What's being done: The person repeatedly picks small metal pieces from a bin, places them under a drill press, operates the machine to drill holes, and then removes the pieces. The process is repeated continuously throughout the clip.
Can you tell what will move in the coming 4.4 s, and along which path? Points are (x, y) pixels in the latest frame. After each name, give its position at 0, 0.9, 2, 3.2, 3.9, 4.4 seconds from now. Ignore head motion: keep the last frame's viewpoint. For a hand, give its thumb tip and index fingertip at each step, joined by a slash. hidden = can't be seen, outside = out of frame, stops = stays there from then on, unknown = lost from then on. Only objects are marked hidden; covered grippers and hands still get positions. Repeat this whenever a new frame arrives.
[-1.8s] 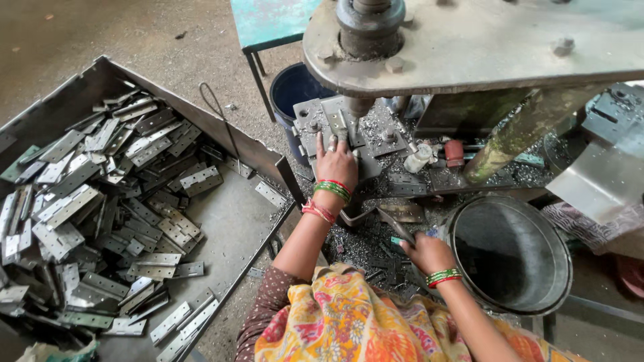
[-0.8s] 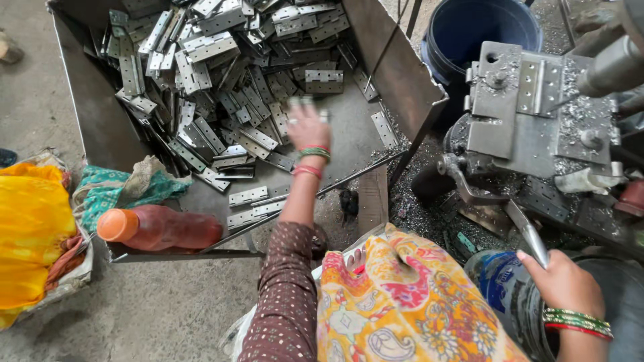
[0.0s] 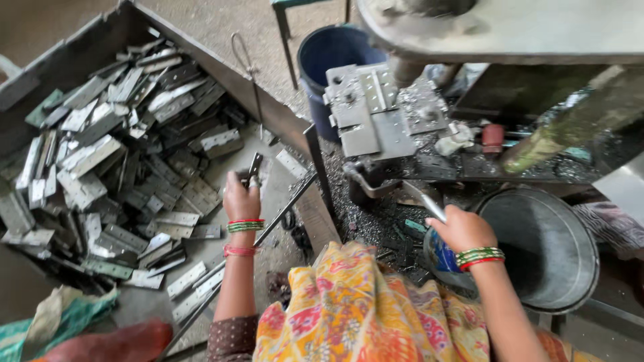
metal drill press lever handle: (427, 202) (422, 199) (419, 199) (416, 214) (415, 198) (418, 197)
steel hinge: (251, 171) (391, 137) (385, 120) (375, 88) (396, 162) (373, 135)
left hand: (253, 177)/(245, 173) (404, 158)/(384, 146) (390, 135)/(377, 126) (378, 119)/(373, 117) (393, 169)/(391, 162) (379, 157)/(358, 136)
right hand: (430, 221)/(450, 223) (428, 221)/(442, 217) (425, 220)/(439, 220) (419, 227)/(435, 229) (428, 199)/(447, 209) (424, 208)/(441, 213)

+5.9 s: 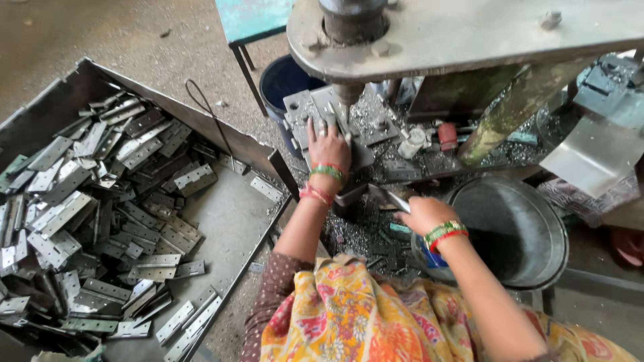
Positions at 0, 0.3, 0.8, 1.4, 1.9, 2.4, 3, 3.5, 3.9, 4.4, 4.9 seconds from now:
metal drill press lever handle: (392, 199) (391, 211) (393, 214) (409, 206) (414, 199) (409, 200) (402, 204) (396, 205) (399, 212) stops
steel hinge: (335, 123) (330, 116) (329, 106) (336, 114) (336, 114) (336, 114) (336, 114) (336, 114) (333, 104) (329, 103) hidden
steel hinge: hidden hidden hidden hidden (193, 217) (184, 218) (337, 150) (350, 143) (348, 135) (343, 131) (336, 121)
left hand: (344, 141)/(338, 138) (339, 143)/(334, 138) (338, 134)/(334, 130) (326, 181)/(318, 166) (209, 219)/(188, 220) (187, 221)/(181, 216) (340, 173)/(328, 152) (370, 161)/(348, 151) (359, 159)/(347, 149) (357, 149)/(345, 141) (343, 142)/(339, 138)
right hand: (399, 219)/(416, 218) (397, 230)/(415, 233) (398, 228)/(413, 227) (407, 221)/(428, 218) (421, 218)/(447, 216) (413, 218)/(438, 218) (407, 222)/(426, 219) (406, 225)/(421, 221) (406, 235)/(419, 235) (405, 235)/(420, 236) (402, 231)/(419, 230)

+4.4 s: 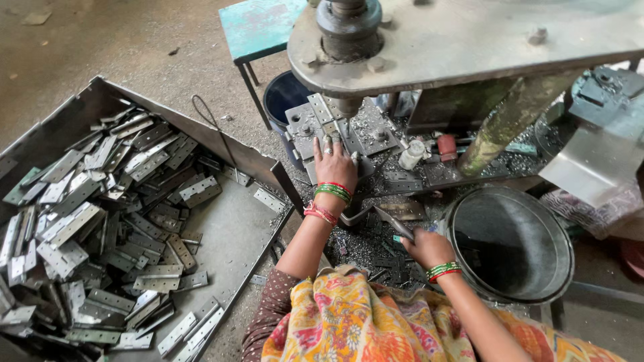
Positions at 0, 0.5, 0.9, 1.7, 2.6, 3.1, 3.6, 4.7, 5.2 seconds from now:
metal drill press lever handle: (394, 223) (394, 219) (390, 217) (395, 215) (392, 207) (390, 206) (392, 206) (392, 202) (393, 201)
steel hinge: (340, 136) (333, 126) (330, 125) (329, 113) (334, 151) (346, 153) (345, 144) (337, 128) (330, 116)
left hand: (354, 153)/(342, 145) (340, 146)/(336, 143) (341, 154)/(335, 152) (346, 140)/(340, 142) (352, 169)/(346, 152) (367, 166)/(344, 158) (357, 165)/(342, 155) (349, 147)/(339, 149) (348, 148)/(342, 151)
right hand: (402, 237)/(418, 238) (399, 232)/(416, 232) (398, 233)/(413, 232) (401, 235)/(417, 235) (398, 225)/(416, 223) (398, 227)/(416, 225) (401, 229)/(410, 223) (400, 224)/(416, 224) (401, 221)/(417, 219)

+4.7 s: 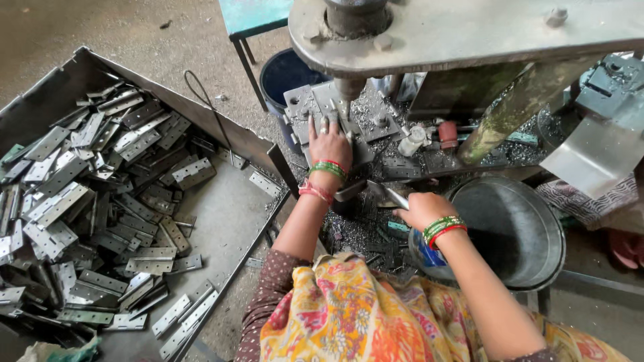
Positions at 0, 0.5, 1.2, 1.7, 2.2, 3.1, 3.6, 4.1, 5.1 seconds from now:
metal drill press lever handle: (390, 195) (392, 194) (414, 195) (417, 197) (416, 197) (406, 201) (398, 204) stops
steel hinge: (337, 119) (330, 106) stops
steel hinge: hidden hidden (175, 232) (196, 223) (221, 220) (210, 239) stops
steel hinge: hidden hidden hidden hidden hidden (167, 232) (353, 151) (349, 144) (346, 136)
left hand: (349, 139)/(338, 140) (347, 139)/(342, 143) (267, 192)/(259, 185) (219, 228)/(203, 219) (230, 225)/(210, 212) (168, 238)/(168, 236) (369, 171)/(368, 156) (362, 165)/(349, 156) (350, 158)/(347, 155)
right hand: (398, 218)/(413, 218) (399, 215)/(415, 214) (419, 215)/(444, 216) (423, 217)/(452, 219) (419, 218)/(448, 219) (412, 218)/(436, 219) (402, 222)/(423, 220) (404, 227)/(418, 225) (401, 224)/(413, 221)

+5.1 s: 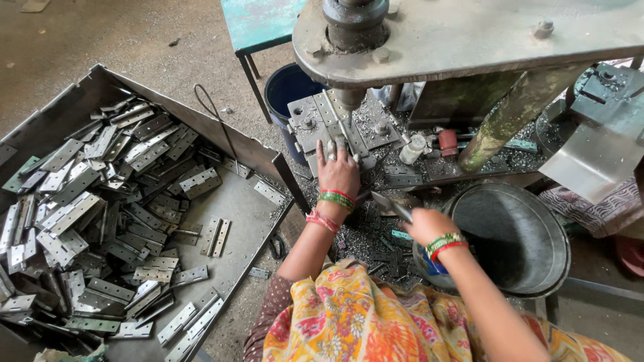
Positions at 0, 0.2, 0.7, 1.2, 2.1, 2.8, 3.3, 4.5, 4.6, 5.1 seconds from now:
steel hinge: (331, 107) (325, 99) (323, 94) hidden hidden hidden hidden hidden hidden hidden
steel hinge: (345, 137) (338, 128) (335, 120) (333, 117) (330, 109) (334, 148) (337, 158) (337, 132) (331, 114) (332, 113)
left hand: (349, 159)/(346, 155) (345, 152)/(342, 151) (342, 145)/(339, 138) (344, 151)/(340, 149) (339, 137)/(336, 138) (353, 161)/(351, 156) (362, 180)/(343, 162) (349, 149)/(342, 147) (345, 141)/(340, 142) (348, 150)/(347, 148)

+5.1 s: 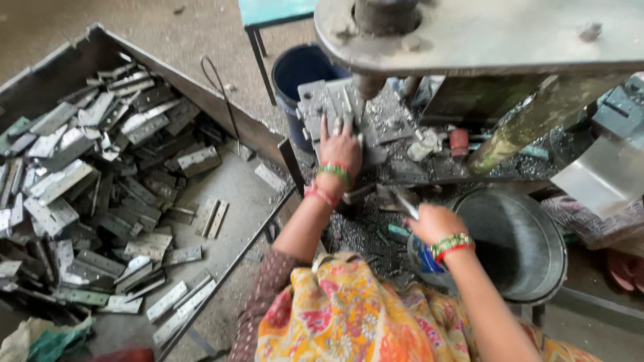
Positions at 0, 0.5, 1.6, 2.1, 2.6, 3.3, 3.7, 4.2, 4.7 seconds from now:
metal drill press lever handle: (401, 201) (415, 208) (418, 204) (408, 209) (405, 206) (414, 214) (419, 216) (417, 217) (411, 212)
steel hinge: (210, 218) (210, 218) (245, 221) (336, 149) (365, 151) (404, 183) (396, 168) (407, 159) (401, 163)
left hand: (358, 143)/(357, 140) (313, 163)/(310, 150) (250, 214)/(246, 207) (333, 160)/(325, 139) (374, 183)/(376, 162) (404, 196)/(404, 182) (420, 182)/(414, 167) (428, 173)/(426, 162) (406, 181)/(404, 171)
right hand: (406, 224)/(423, 224) (417, 226)/(438, 228) (419, 224)/(442, 227) (412, 227)/(432, 229) (411, 227)/(427, 226) (410, 226)/(427, 224) (412, 227)/(424, 227) (417, 228)/(427, 227) (411, 225)/(423, 224)

